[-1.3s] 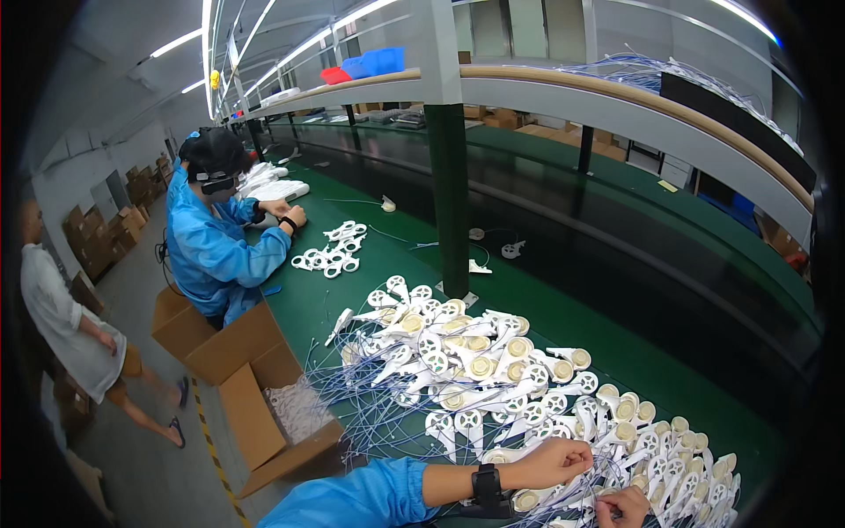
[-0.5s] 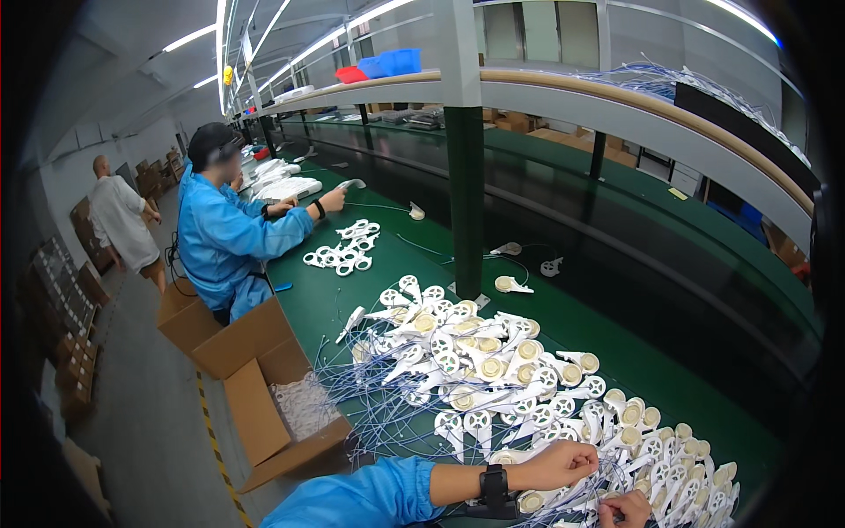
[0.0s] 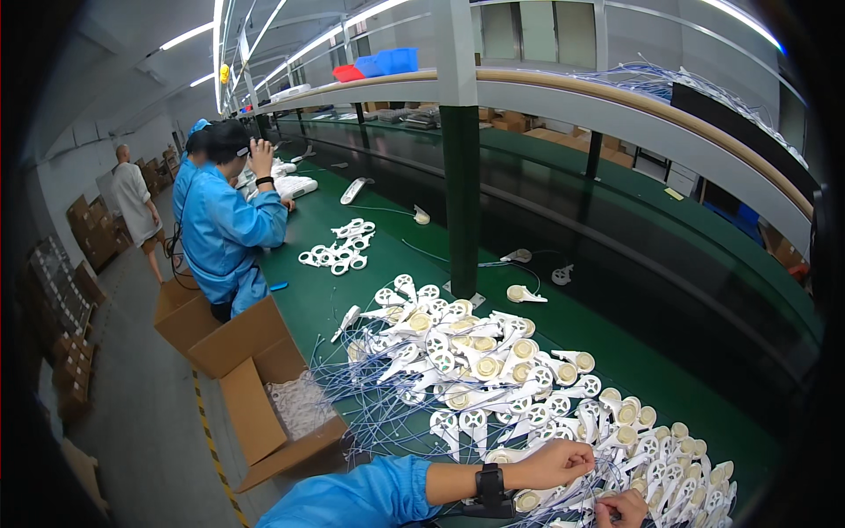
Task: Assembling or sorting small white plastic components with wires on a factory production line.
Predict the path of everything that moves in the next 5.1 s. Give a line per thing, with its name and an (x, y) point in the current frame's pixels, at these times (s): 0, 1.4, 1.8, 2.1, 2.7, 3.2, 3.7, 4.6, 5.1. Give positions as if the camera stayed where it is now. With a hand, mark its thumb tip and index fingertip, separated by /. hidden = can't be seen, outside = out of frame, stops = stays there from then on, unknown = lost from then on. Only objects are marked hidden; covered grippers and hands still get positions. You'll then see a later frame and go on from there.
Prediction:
bunch of white wired speaker pieces: (526, 271) (526, 271) (526, 271) (526, 271) (526, 271) (623, 328) (639, 335) hidden hidden
left hand: (587, 469)/(586, 470) (587, 470)/(584, 471) (582, 471)/(582, 470) (583, 470)/(582, 470) (601, 391)/(601, 390) (569, 330)/(568, 319) (594, 304)/(594, 305) (432, 402)/(439, 399) (384, 412)/(389, 406)
right hand: (605, 504)/(606, 502) (603, 504)/(605, 501) (602, 505)/(603, 502) (602, 505)/(603, 503) (589, 504)/(591, 502) (582, 504)/(583, 502) (584, 503)/(585, 501) (584, 505)/(588, 503) (587, 505)/(590, 505)

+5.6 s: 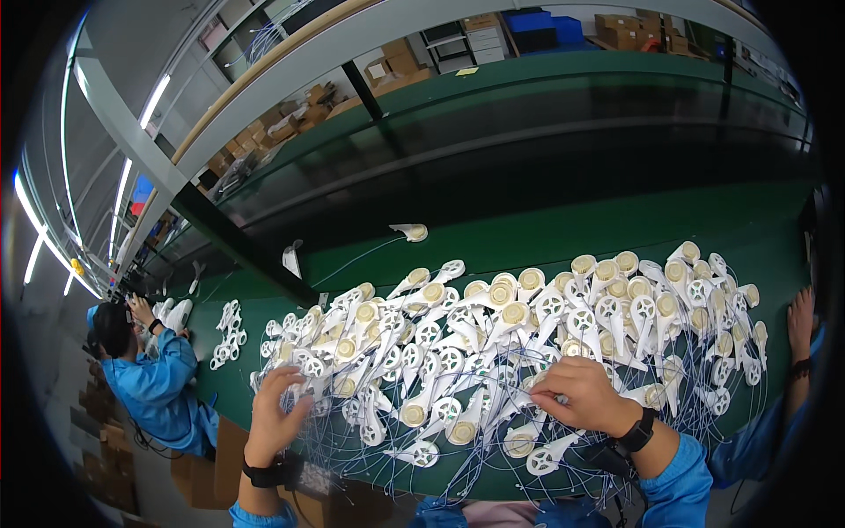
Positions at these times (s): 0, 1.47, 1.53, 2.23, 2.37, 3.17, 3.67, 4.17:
white speaker piece with blue wire: (412, 232) (412, 232) (412, 232) (412, 232) (412, 232) (553, 207) hidden hidden
left hand: (309, 401)/(303, 384) (370, 341)/(364, 347) (368, 352)/(358, 358) (383, 275)/(381, 274) (392, 273)/(389, 271) (430, 210)/(432, 214) (394, 404)/(393, 401) (414, 468)/(417, 463)

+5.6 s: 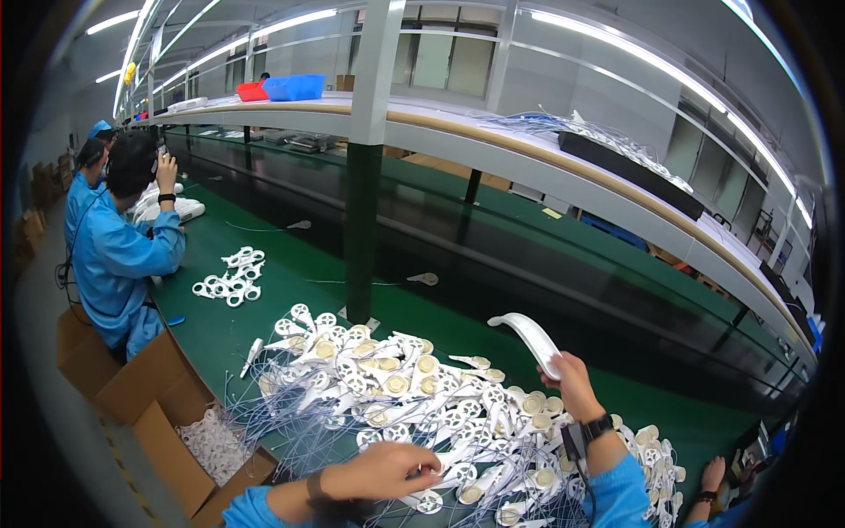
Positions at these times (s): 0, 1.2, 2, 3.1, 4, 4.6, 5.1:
long curved white plastic shell: (532, 338) (585, 425) (594, 426) (605, 414) (516, 388) (510, 395) (459, 346)
white speaker piece with blue wire: (425, 279) (425, 279) (531, 311) (605, 358) hidden hidden hidden
white wired piece with spoked round end: hidden hidden hidden hidden hidden (549, 419) (625, 403)
left hand: (437, 482)/(434, 473) (389, 305)/(385, 301) (438, 329)/(429, 321) (530, 316)/(540, 316) (508, 354)/(526, 356) (517, 365)/(530, 374) (482, 337)/(491, 323)
right hand: (555, 357)/(544, 360) (596, 453)/(591, 443) (601, 458)/(597, 452) (605, 449)/(598, 440) (555, 431)/(559, 416) (545, 430)/(541, 415) (619, 417)/(631, 401)

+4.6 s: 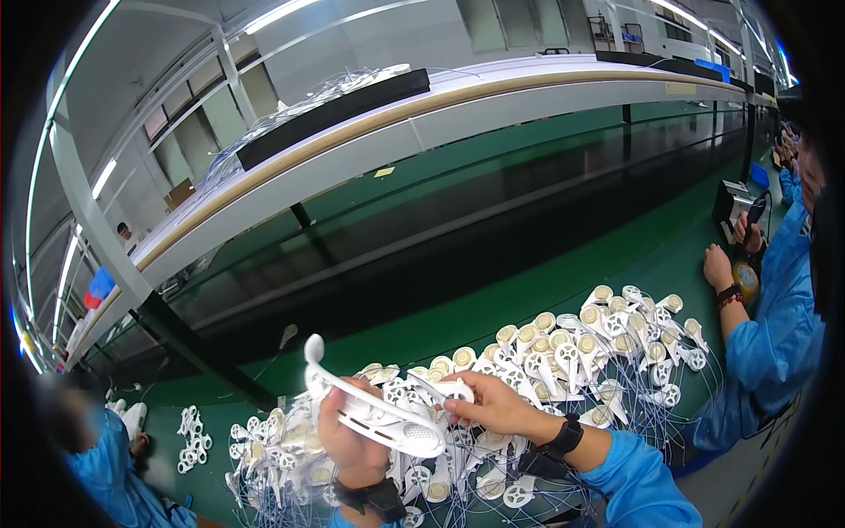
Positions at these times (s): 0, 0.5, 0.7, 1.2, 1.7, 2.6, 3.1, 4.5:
long curved white plastic shell: (370, 408) (304, 395) (310, 387) (380, 394) (391, 398) (387, 400) (383, 408) (401, 411)
white wired piece with spoked round end: (446, 389) (494, 336) (502, 348) (474, 381) (469, 390) (465, 387) (461, 387) (476, 394)
left hand: (336, 390)/(356, 387) (287, 390)/(298, 367) (286, 386)/(294, 362) (379, 390)/(387, 373) (397, 395)/(390, 374) (398, 396)/(387, 374) (422, 404)/(405, 380) (445, 419)/(432, 390)
right hand: (445, 405)/(439, 389) (500, 353)/(500, 328) (507, 369)/(501, 340) (484, 393)/(480, 358) (477, 405)/(486, 371) (474, 400)/(480, 370) (473, 396)/(475, 366) (476, 402)/(471, 377)

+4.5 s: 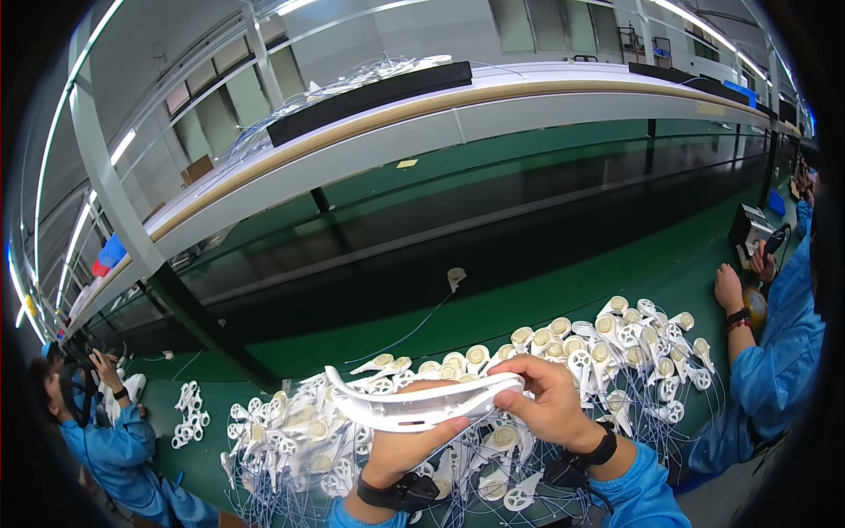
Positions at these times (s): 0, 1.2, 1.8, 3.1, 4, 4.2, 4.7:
long curved white plastic shell: (417, 404) (394, 403) (402, 402) (411, 396) (444, 302) (475, 275) (474, 293)
white wired piece with spoked round end: (494, 392) (482, 401) (482, 398) (486, 393) (524, 291) (528, 267) hidden
left hand: (461, 414)/(450, 385) (463, 409)/(464, 389) (481, 419)/(479, 391) (466, 398)/(473, 401) (351, 356)/(374, 329) (275, 358)/(296, 331) (273, 360)/(292, 350)
right hand: (494, 400)/(490, 374) (491, 402)/(481, 400) (488, 398)/(480, 402) (481, 402)/(470, 402) (524, 284)/(517, 297) (534, 267)/(531, 278) (565, 309)/(558, 300)

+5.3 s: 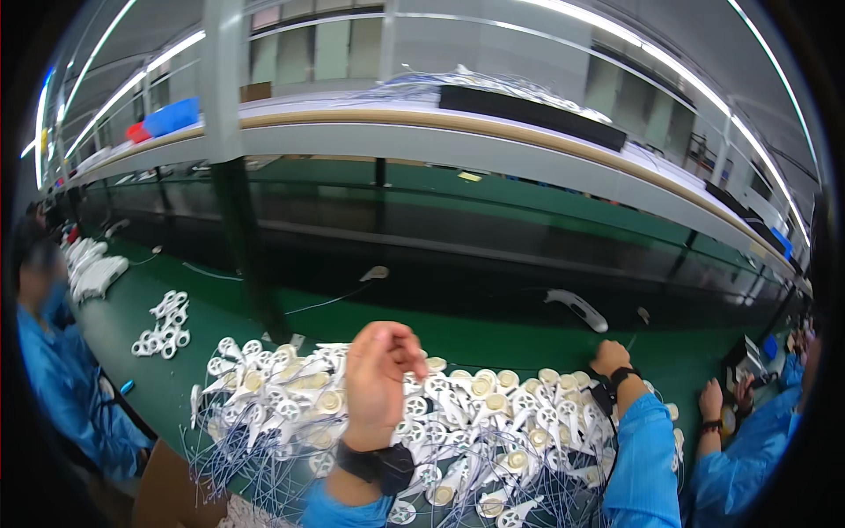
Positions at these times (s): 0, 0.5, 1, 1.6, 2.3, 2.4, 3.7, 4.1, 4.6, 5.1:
white speaker piece with blue wire: (643, 314) (619, 349) (595, 379) hidden hidden hidden hidden hidden hidden hidden
white speaker piece with blue wire: (376, 273) (376, 273) (376, 273) (376, 273) (376, 273) (484, 288) hidden hidden hidden hidden
left hand: (379, 329)/(404, 334) (475, 353)/(486, 357) (506, 365)/(504, 370) (479, 355)/(474, 356) (385, 334)/(382, 327) (381, 335)/(382, 330) (292, 483)/(296, 479) (236, 403)/(241, 401) (214, 407)/(215, 411) (350, 332)/(343, 330)
right hand: (596, 363)/(601, 354) (631, 316)/(632, 316) (683, 281)/(678, 268) outside/(530, 524) (508, 507)/(494, 489) (515, 505)/(500, 489) (551, 492)/(542, 472) (548, 486)/(542, 467) (538, 476)/(528, 458) (534, 475)/(524, 459)

